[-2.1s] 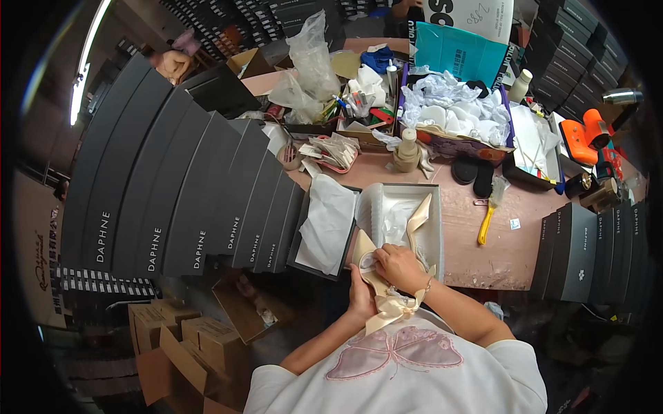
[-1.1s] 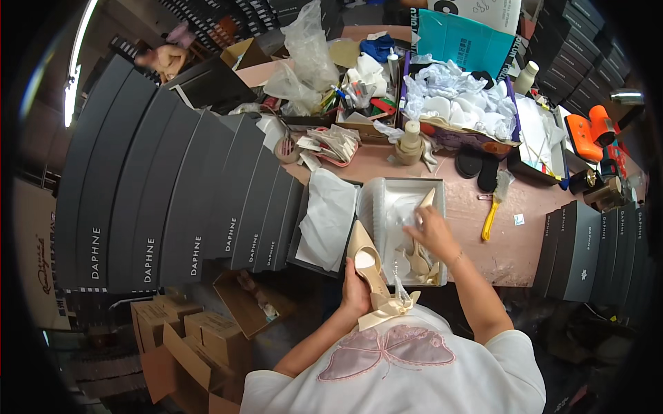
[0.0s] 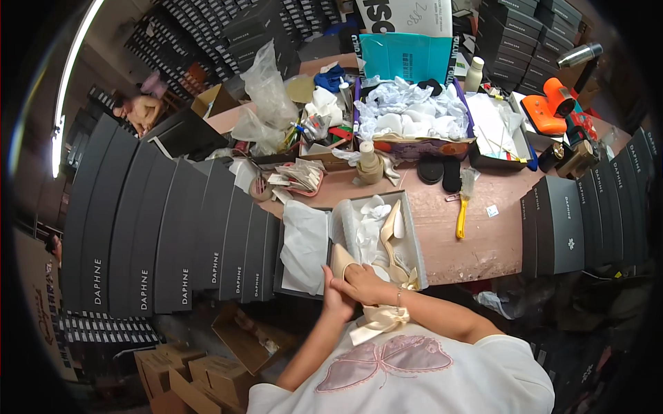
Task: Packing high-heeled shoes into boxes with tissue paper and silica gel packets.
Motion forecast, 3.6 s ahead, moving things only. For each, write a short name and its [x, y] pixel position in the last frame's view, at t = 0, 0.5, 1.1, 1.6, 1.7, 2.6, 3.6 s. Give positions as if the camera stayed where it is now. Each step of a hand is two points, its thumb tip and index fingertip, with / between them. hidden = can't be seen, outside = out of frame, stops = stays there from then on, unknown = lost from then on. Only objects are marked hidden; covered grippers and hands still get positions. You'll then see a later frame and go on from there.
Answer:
cream high-heeled shoe with bow: [357, 288] [353, 301] [360, 289] [363, 290] [362, 290] [362, 288] [345, 284]
white foam toe insert: [379, 273] [379, 273] [379, 273] [379, 273] [379, 273] hidden [330, 267]
left hand: [325, 265]/[349, 259] [333, 258]/[340, 253] [330, 256]/[362, 251] [342, 273]/[368, 272] [342, 274]/[368, 273] [333, 274]/[357, 266] [332, 272]/[354, 270]
right hand: [331, 284]/[346, 279] [339, 312]/[335, 294] [400, 240]/[404, 229] [404, 224]/[397, 212] [403, 222]/[396, 210] [352, 287]/[351, 276] [382, 234]/[378, 225]

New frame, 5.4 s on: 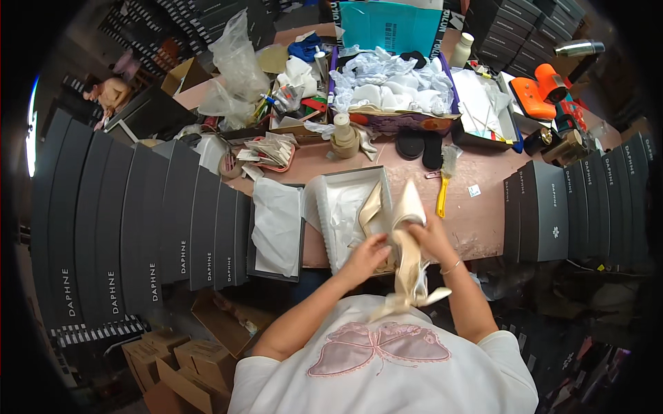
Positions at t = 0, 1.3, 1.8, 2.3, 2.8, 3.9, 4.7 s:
cream high-heeled shoe with bow: [409, 248] [421, 224] stops
cream high-heeled shoe with bow: [369, 217] [375, 216] [379, 244] [376, 242] [376, 245] [353, 263] [357, 263]
crumpled white tissue wad: [409, 223] [419, 213] stops
left hand: [376, 245]/[381, 238] [372, 243]/[371, 235] [366, 266]/[355, 247] [371, 266]/[350, 246] [372, 269]/[347, 245] [353, 267]/[344, 245] [357, 269]/[348, 247]
right hand: [409, 224]/[408, 204] [384, 266]/[400, 223] [372, 291]/[379, 240] [369, 293]/[377, 242] [370, 294]/[375, 245] [374, 291]/[371, 284] [373, 291]/[373, 290]

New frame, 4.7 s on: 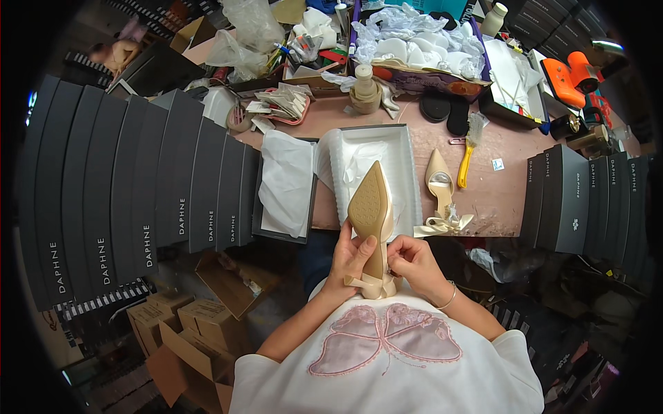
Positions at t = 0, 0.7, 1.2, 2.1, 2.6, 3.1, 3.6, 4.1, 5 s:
left hand: [372, 236]/[363, 209] [376, 232]/[370, 207] [374, 230]/[373, 209] [375, 232]/[373, 211] [375, 232]/[375, 212] [373, 230]/[372, 210] [367, 235]/[365, 214] [366, 234]/[363, 213] [355, 221]/[365, 216]
right hand: [387, 261]/[387, 260] [391, 255]/[390, 253] [390, 253]/[392, 250] [392, 256]/[394, 253] [391, 256]/[394, 254] [388, 254]/[389, 255] [384, 258]/[384, 255] [381, 259]/[382, 256] [406, 203]/[403, 208]

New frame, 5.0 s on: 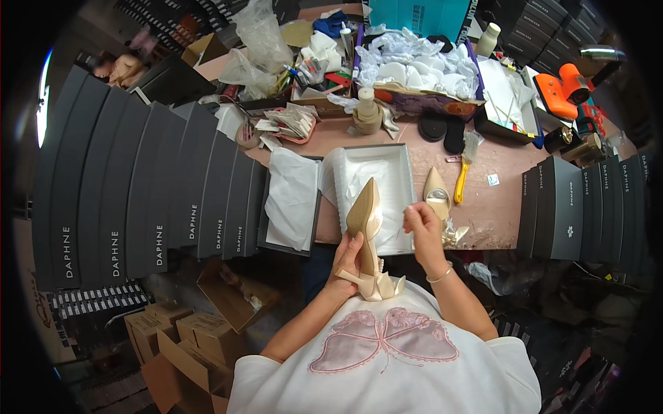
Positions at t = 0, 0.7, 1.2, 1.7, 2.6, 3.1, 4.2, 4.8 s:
cream high-heeled shoe with bow: [439, 204] [439, 204] [439, 204] [442, 201] [361, 237] [359, 258] [333, 310] [337, 316]
cream high-heeled shoe with bow: [367, 240] [337, 212] [339, 221] [380, 205] stops
left hand: [356, 231]/[366, 228] [335, 211]/[344, 204] [341, 210]/[379, 208] [374, 210]/[365, 196] [306, 200]/[331, 194] [297, 223]/[348, 203] [376, 242]/[387, 249] [383, 258]/[389, 269]
right hand: [404, 215]/[402, 220] [381, 279]/[379, 248] [445, 250]/[448, 238] [446, 232]/[452, 217] [425, 216]/[391, 221] [425, 216]/[402, 234] [382, 254]/[372, 260] [387, 246]/[383, 248]

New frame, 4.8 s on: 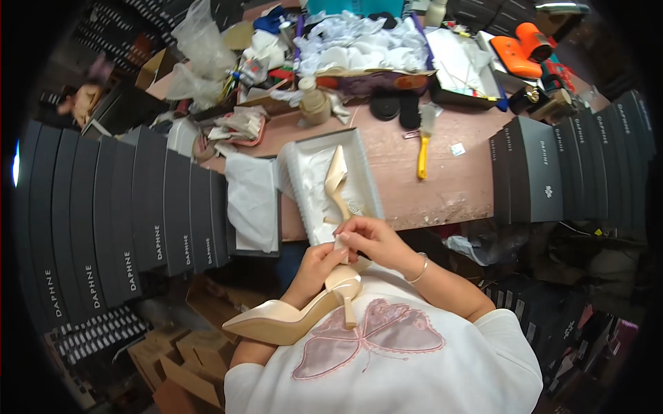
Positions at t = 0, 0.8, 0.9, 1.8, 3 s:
cream high-heeled shoe with bow: [309, 314] [296, 308] [293, 304] [290, 258] [328, 229]
left hand: [344, 248]/[354, 258] [306, 236]/[317, 241] [301, 234]/[312, 239] [290, 204]/[300, 211] [329, 180]/[336, 188]
right hand: [346, 235]/[343, 238] [315, 273]/[311, 240] [314, 269]/[309, 240] [356, 157]/[365, 130] [354, 170]/[354, 147]

